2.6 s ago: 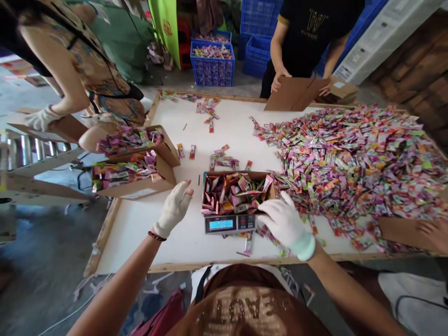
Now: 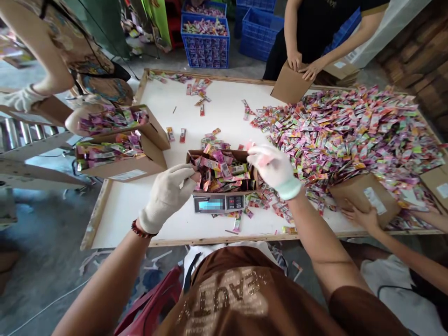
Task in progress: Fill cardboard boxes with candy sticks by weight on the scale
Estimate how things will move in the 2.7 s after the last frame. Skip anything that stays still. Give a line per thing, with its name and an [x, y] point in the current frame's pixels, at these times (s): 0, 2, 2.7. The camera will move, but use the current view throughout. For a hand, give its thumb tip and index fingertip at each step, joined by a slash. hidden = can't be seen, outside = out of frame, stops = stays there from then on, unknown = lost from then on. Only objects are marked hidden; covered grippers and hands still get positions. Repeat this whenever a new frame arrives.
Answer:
left hand: [197, 175]/[196, 180] [198, 176]/[200, 175] [196, 167]/[202, 164]
right hand: [251, 156]/[244, 157] [271, 171]/[271, 172] [292, 178]/[293, 172]

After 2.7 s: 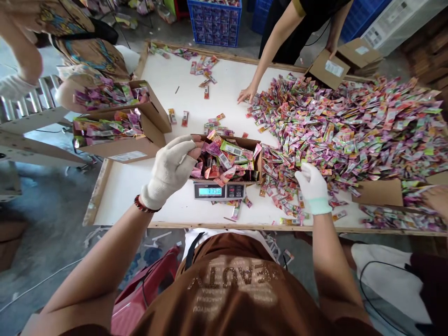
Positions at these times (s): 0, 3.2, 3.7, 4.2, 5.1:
open cardboard box of candy: [382, 192] [382, 192] [227, 155] [225, 156] [228, 154]
left hand: [199, 151]/[205, 150] [167, 159]/[172, 154] [202, 142]/[203, 129] [207, 147]/[209, 132] unknown

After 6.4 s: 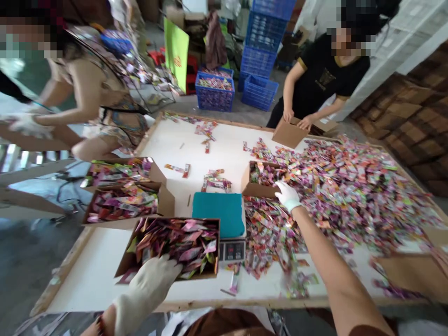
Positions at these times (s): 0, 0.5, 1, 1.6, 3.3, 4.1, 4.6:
open cardboard box of candy: [171, 249] [145, 233] [119, 216] [125, 218] stops
open cardboard box of candy: [265, 179] [269, 176] [227, 218] [227, 221] stops
few wrapped candy sticks: hidden hidden hidden hidden [298, 231] [276, 212] [265, 218]
right hand: [278, 194]/[276, 184] [275, 187]/[278, 189] [237, 240]/[235, 243] [245, 227]/[245, 216] [287, 230]/[289, 232] [269, 219]/[272, 221] [268, 227]/[257, 231]

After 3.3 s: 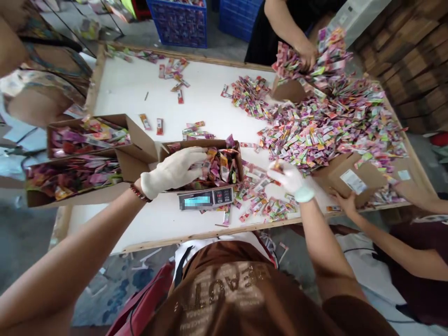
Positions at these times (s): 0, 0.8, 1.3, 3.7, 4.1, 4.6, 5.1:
open cardboard box of candy: [206, 165] [206, 165] [206, 165] [79, 175] [74, 181] stops
open cardboard box of candy: [294, 84] [294, 84] [294, 84] [190, 167] [190, 166] [197, 167] [198, 171]
few wrapped candy sticks: [275, 168] [248, 147] [232, 151] hidden hidden hidden hidden
left hand: [209, 168]/[210, 159] [195, 166]/[195, 158] [207, 161]/[209, 156] [98, 181]/[96, 185] [142, 174]/[140, 159] [177, 172]/[179, 151] [141, 166]/[140, 160]
right hand: [264, 168]/[266, 171] [239, 154]/[246, 159] [233, 157]/[226, 167] [204, 188]/[206, 189] [226, 174]/[230, 151] [199, 173]/[196, 150] [205, 166]/[197, 165]

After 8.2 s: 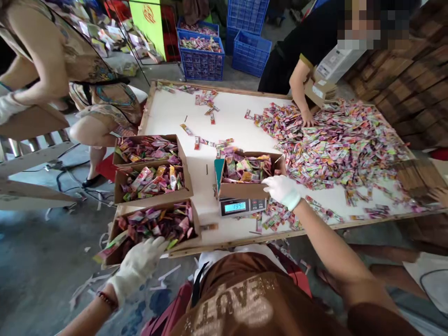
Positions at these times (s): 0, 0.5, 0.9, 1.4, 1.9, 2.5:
open cardboard box of candy: [150, 231] [149, 176] [152, 160] [153, 155] stops
open cardboard box of candy: [251, 175] [245, 167] stops
handful of wrapped candy sticks: hidden hidden hidden [240, 164] [320, 137] hidden
left hand: [156, 251]/[169, 246] [156, 186]/[159, 185] [164, 173]/[162, 165] [215, 164]/[211, 147] [217, 142]/[215, 134] [228, 142]/[224, 146]
right hand: [268, 187]/[265, 185] [262, 182]/[263, 179] [249, 174]/[241, 152] [243, 172]/[239, 163] [306, 145]/[308, 146] [234, 168]/[232, 154]

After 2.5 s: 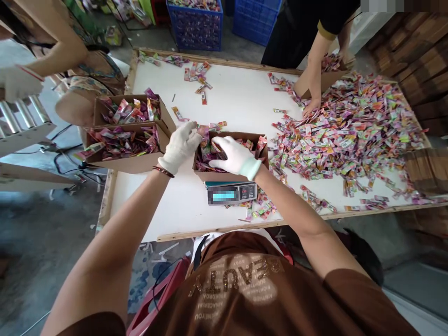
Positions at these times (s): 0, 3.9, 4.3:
open cardboard box of candy: [230, 155] [128, 168] [132, 166]
open cardboard box of candy: [326, 75] [256, 139] [236, 149]
left hand: [203, 130]/[201, 134] [138, 182]/[138, 184] [167, 166]/[163, 163]
right hand: [212, 160]/[211, 144] [272, 156]/[273, 160] [256, 169]/[258, 170]

